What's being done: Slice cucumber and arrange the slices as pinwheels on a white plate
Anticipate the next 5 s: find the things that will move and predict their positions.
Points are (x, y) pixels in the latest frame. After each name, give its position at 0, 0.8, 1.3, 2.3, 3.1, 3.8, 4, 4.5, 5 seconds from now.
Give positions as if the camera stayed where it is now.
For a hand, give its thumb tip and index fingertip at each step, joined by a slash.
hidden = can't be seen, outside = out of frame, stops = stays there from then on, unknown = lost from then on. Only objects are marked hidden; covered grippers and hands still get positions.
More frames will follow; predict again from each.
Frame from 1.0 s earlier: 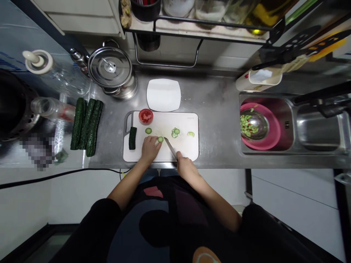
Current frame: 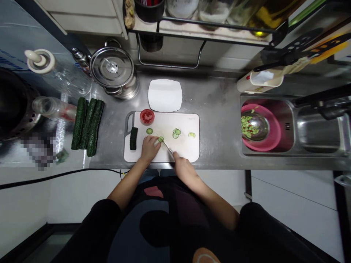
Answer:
round cucumber slice: (161, 140) (161, 139) (161, 138) (149, 131) stops
left hand: (159, 142)/(159, 139) (159, 142)/(159, 139) (159, 141)/(159, 139) (173, 131)/(175, 128) (162, 138)/(165, 137) (158, 141)/(159, 138) stops
right hand: (180, 164)/(174, 159) (179, 163)/(172, 157) (181, 167)/(174, 160) (187, 170)/(179, 159) (185, 165)/(180, 158) (183, 164)/(177, 156) (184, 165)/(177, 158) (181, 164)/(173, 157) (180, 163)/(173, 157)

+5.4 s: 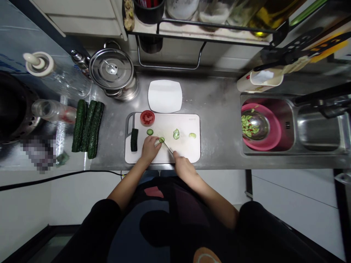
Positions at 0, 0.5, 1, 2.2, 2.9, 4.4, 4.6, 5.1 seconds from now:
kitchen knife with black handle: (170, 149) (174, 154) (177, 152) (181, 153) (175, 149) (169, 150) (169, 150) (177, 154)
round cucumber slice: (161, 140) (162, 139) (151, 132) stops
round cucumber slice: hidden hidden hidden (175, 133) (162, 140) stops
left hand: (159, 143)/(159, 140) (160, 140)/(160, 139) (150, 131)/(152, 132) (171, 136)/(173, 137) (160, 143)/(160, 141) (159, 142)/(160, 139) (159, 142)/(160, 139) (160, 139)/(160, 139)
right hand: (180, 163)/(173, 157) (188, 172)/(180, 164) (189, 169)/(182, 161) (192, 169)/(185, 162) (185, 164)/(179, 156) (177, 167)/(172, 158) (178, 167)/(172, 158) (188, 172)/(181, 163)

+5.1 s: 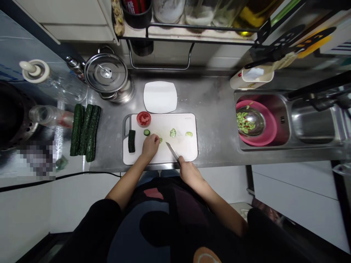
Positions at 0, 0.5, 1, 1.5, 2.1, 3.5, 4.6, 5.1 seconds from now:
kitchen knife with black handle: (174, 153) (175, 152) (176, 153) (175, 150) (172, 149) (168, 149) (174, 151) (177, 152)
round cucumber slice: (160, 140) (153, 136) (147, 132) (147, 132) (147, 132) (147, 132) hidden hidden
round cucumber slice: hidden hidden (173, 132) (161, 139) (159, 139) (159, 139) (147, 132) (146, 131)
left hand: (157, 139)/(157, 140) (152, 130)/(154, 129) (171, 135)/(173, 134) (158, 139)/(161, 138) (158, 142)/(158, 141) (157, 142)/(158, 139) (145, 130)/(146, 128) (173, 132)/(173, 134)
right hand: (186, 171)/(178, 162) (186, 169)/(179, 162) (187, 170)/(180, 162) (185, 165)/(179, 159) (181, 163)/(176, 157) (179, 162)/(172, 156) (188, 168)/(180, 160) (188, 167)/(181, 160)

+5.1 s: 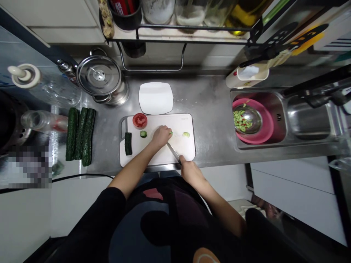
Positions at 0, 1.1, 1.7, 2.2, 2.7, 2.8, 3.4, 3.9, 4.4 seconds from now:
kitchen knife with black handle: (175, 153) (175, 152) (171, 149) (166, 150) (165, 150) (165, 150) (166, 151) (170, 153) (172, 153)
round cucumber slice: hidden (161, 133) (157, 140) (157, 140) (157, 141) (157, 141) (157, 140) (150, 136) (143, 134)
left hand: (170, 134)/(170, 135) (160, 132)/(161, 134) (155, 140)/(156, 141) (152, 143)/(154, 140) (153, 143)/(155, 140) (153, 143)/(155, 140) (152, 143)/(155, 139) (148, 136)/(149, 136) (164, 134)/(166, 131)
right hand: (186, 168)/(179, 162) (186, 166)/(180, 160) (181, 163)/(176, 157) (177, 165)/(170, 158) (177, 164)/(169, 157) (177, 164)/(169, 157) (178, 167)/(171, 159) (184, 170)/(176, 162) (184, 169)/(177, 162)

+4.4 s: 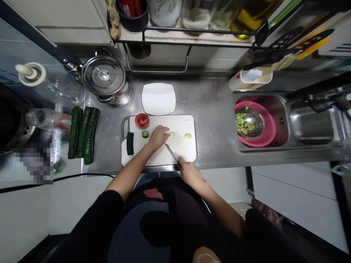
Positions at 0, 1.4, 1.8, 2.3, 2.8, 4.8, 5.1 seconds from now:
kitchen knife with black handle: (173, 154) (166, 150) (165, 150) (165, 150) (169, 154) (191, 138) (191, 138)
white square plate: (159, 99) (159, 99) (159, 99) (159, 99) (159, 99) (164, 120) (165, 141)
round cucumber slice: (172, 134) (157, 141) (157, 141) (157, 141) (157, 141) hidden (145, 134)
left hand: (166, 134)/(168, 131) (155, 144)/(155, 141) (155, 144)/(155, 141) (155, 144)/(155, 141) (155, 142)/(155, 141) (144, 125)/(145, 125) (147, 147)/(148, 146)
right hand: (185, 170)/(178, 163) (178, 165)/(171, 157) (178, 164)/(170, 157) (177, 163)/(169, 157) (182, 171)/(174, 164) (182, 125)/(181, 129) (182, 146)/(181, 149)

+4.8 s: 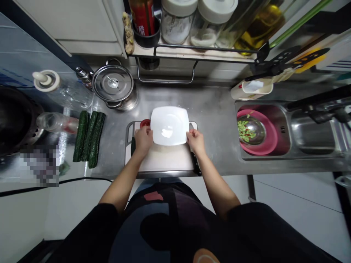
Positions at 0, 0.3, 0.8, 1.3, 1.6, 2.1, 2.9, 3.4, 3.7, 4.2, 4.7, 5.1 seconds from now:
white square plate: (169, 126) (170, 146) stops
round cucumber slice: hidden (149, 139) (149, 139) (150, 139) (149, 139) (149, 138) (167, 142) (171, 136) stops
left hand: (150, 130)/(150, 130) (151, 151)/(152, 151) (148, 146)/(149, 144) (148, 140)/(148, 139) (148, 139)/(147, 138) (146, 139)/(147, 136) (168, 144)/(165, 142) (166, 134)/(169, 135) (167, 134)/(168, 136) (166, 137)/(169, 136) (166, 140)/(170, 137) (165, 140)/(170, 136)
right hand: (187, 131)/(186, 135) (186, 151)/(185, 155) (188, 153)/(187, 151) (182, 155)/(180, 155) (181, 154)/(178, 155) (181, 154)/(177, 154) (167, 144)/(169, 144) (172, 139)/(173, 138) (173, 139)/(172, 139) (169, 145)/(167, 139) stops

